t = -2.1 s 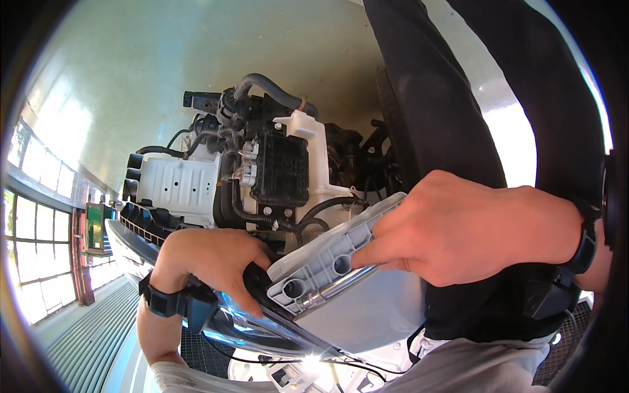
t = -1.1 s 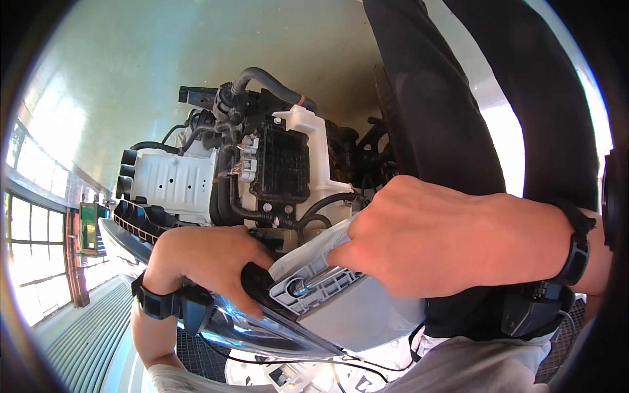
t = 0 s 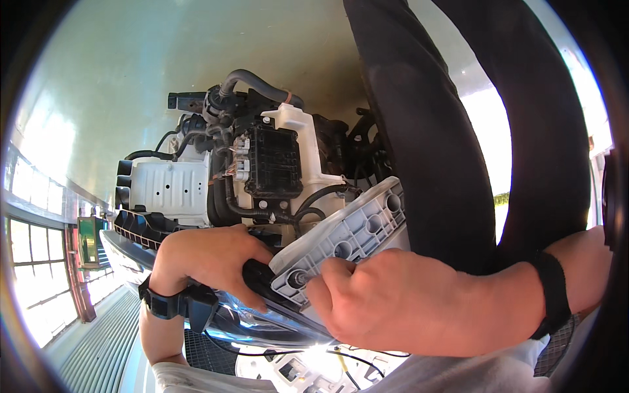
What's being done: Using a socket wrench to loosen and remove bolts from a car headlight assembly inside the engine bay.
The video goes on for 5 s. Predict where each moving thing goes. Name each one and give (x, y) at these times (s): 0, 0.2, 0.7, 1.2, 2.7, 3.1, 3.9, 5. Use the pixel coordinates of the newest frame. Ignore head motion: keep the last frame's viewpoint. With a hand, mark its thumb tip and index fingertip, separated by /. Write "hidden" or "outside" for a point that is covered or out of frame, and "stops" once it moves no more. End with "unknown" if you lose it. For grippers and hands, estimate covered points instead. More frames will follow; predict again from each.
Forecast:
chrome socket wrench: (304, 279) (308, 277) (306, 276) (298, 278) (300, 280) (290, 282) (293, 280) (295, 290)
left hand: (258, 305)/(267, 271) (258, 306)/(270, 268) (258, 306)/(270, 270) (258, 307)/(267, 271) (260, 304)/(269, 270) (259, 306)/(267, 271) (261, 306)/(267, 271) (298, 284)/(306, 271)
right hand: (357, 293)/(357, 280) (365, 284)/(371, 276) (366, 280)/(370, 273) (363, 272)/(357, 259) (351, 295)/(354, 289) (350, 294)/(349, 290) (346, 286)/(344, 287) (355, 306)/(351, 291)

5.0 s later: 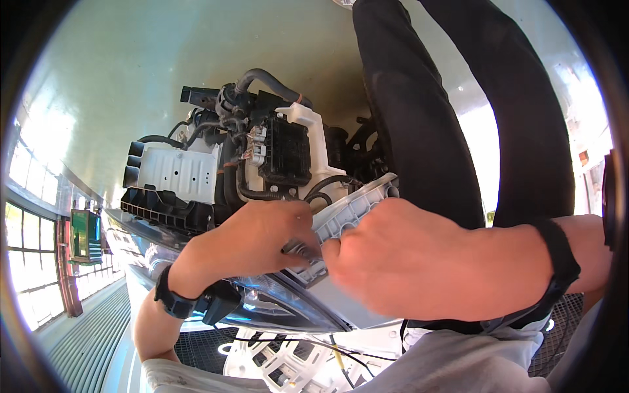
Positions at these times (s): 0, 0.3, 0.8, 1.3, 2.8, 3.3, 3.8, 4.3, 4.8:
chrome socket wrench: (309, 253) (308, 252) (317, 254) (310, 254) (341, 244) (517, 353) hidden hidden hidden
car headlight assembly: (263, 297) (263, 297) (255, 298) (256, 298) (256, 300) (151, 382) stops
left hand: (304, 261)/(313, 248) (300, 259)/(304, 241) (268, 284)/(270, 247) (268, 282)/(271, 248) (292, 268)/(307, 213) outside/(304, 390) (393, 243)/(407, 238) unknown
right hand: (364, 268)/(361, 252) (363, 271)/(362, 255) (371, 274)/(366, 263) (358, 266)/(360, 260) (385, 236)/(383, 225) (552, 355)/(543, 344) unknown

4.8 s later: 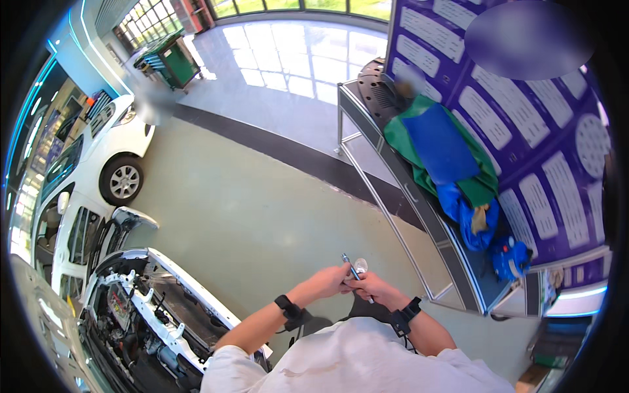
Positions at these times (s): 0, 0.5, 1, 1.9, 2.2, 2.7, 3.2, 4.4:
chrome socket wrench: (354, 271) (362, 146) (370, 100) (288, 152) (214, 248) (237, 355) (236, 356) (241, 361)
car headlight assembly: (235, 391) (235, 391) (235, 391) (235, 391) (235, 391) (235, 391) outside outside
left hand: (350, 283)/(345, 271) (283, 234)/(277, 235) (226, 159)/(225, 161) (369, 288)/(370, 290) (307, 345)/(308, 343) (325, 390)/(329, 386) outside outside
right hand: (348, 278)/(349, 284) (355, 153)/(356, 155) (365, 102)/(372, 108) (303, 147)/(303, 145) (221, 241)/(222, 238) (236, 351)/(238, 350) (245, 367)/(239, 356) (245, 364)/(233, 358)

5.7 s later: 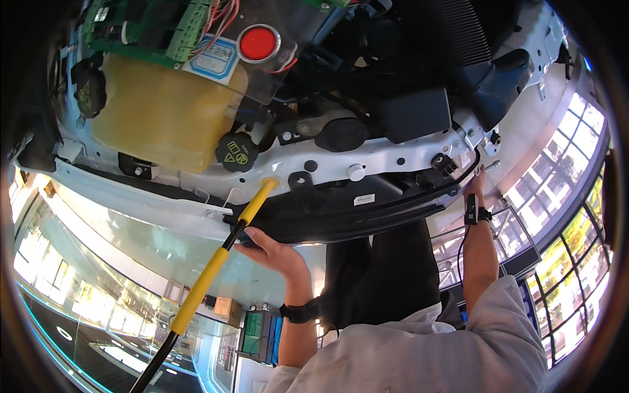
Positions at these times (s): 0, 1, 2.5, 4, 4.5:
chrome socket wrench: (488, 167) (489, 166) outside (421, 248) outside
car headlight assembly: (359, 208) (357, 197) (366, 184) (356, 203) (320, 219)
left hand: (245, 227)/(234, 228) (244, 203)/(226, 218) (252, 192)/(221, 211) (251, 229)/(224, 233) (344, 390)/(342, 389)
right hand: (479, 160)/(473, 155) (473, 164)/(472, 161) outside (396, 248)/(390, 251) outside/(355, 385)

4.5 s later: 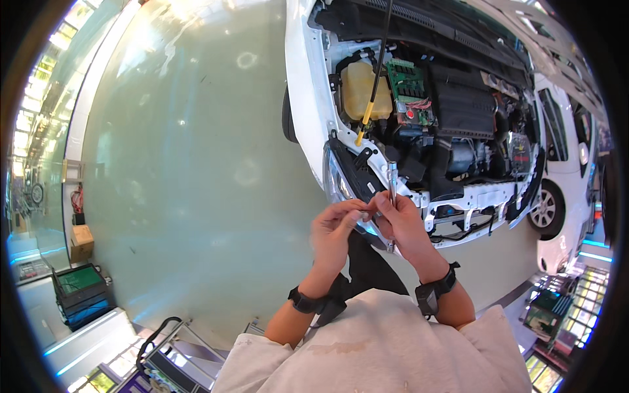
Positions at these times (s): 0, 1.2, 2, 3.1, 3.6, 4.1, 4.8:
chrome socket wrench: (392, 196) (359, 192) (372, 185) (363, 168) (387, 185) (384, 181) (378, 188)
left hand: (359, 209)/(362, 204) (341, 186)/(342, 185) (329, 165)/(332, 161) (346, 158)/(346, 158) (372, 159)/(373, 160) (367, 158)/(364, 158) (364, 161)/(364, 160)
right hand: (377, 196)/(372, 205) (361, 193)/(357, 188) (372, 185)/(370, 187) (367, 164)/(360, 165) (381, 161)/(370, 170) (377, 158)/(363, 166) (372, 161)/(362, 168)

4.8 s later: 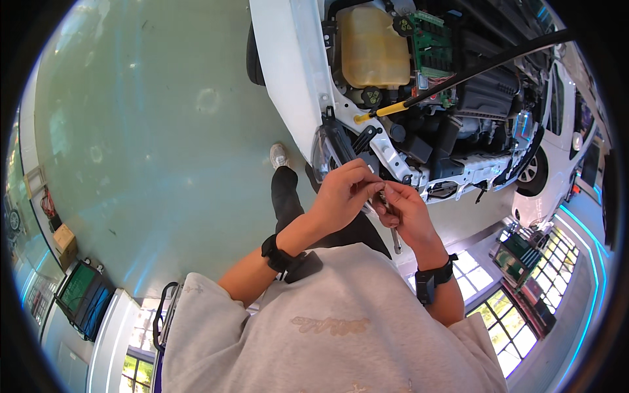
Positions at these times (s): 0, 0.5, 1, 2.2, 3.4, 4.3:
chrome socket wrench: (392, 224) hidden hidden (379, 234) hidden (385, 249)
car headlight assembly: (337, 153) (359, 172) (360, 174) (308, 173) (298, 185) (330, 187)
left hand: (378, 183)/(378, 180) (347, 134)/(306, 109) (351, 132)/(304, 112) (392, 226)/(399, 217) (401, 219)/(404, 211) (334, 127)/(299, 114)
right hand: (388, 182)/(374, 188) (380, 141)/(380, 144) (376, 136)/(382, 140) (400, 219)/(391, 217) (386, 230)/(381, 230) (395, 229)/(393, 227)

